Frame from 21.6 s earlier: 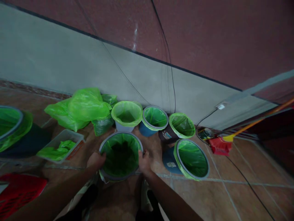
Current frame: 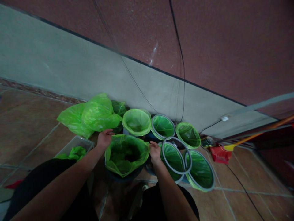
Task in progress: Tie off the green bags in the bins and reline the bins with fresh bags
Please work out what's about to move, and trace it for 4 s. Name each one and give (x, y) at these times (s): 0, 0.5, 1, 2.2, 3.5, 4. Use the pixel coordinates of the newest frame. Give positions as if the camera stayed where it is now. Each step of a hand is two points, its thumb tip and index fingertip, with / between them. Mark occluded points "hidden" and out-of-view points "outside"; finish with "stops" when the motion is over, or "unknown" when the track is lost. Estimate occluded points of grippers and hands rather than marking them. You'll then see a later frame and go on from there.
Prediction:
open used green bin bag: hidden (126, 154) (126, 155) (126, 155) (128, 161) (124, 161)

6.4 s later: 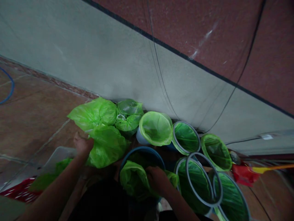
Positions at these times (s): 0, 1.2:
left hand: (90, 137)/(77, 133) (100, 146)/(101, 145)

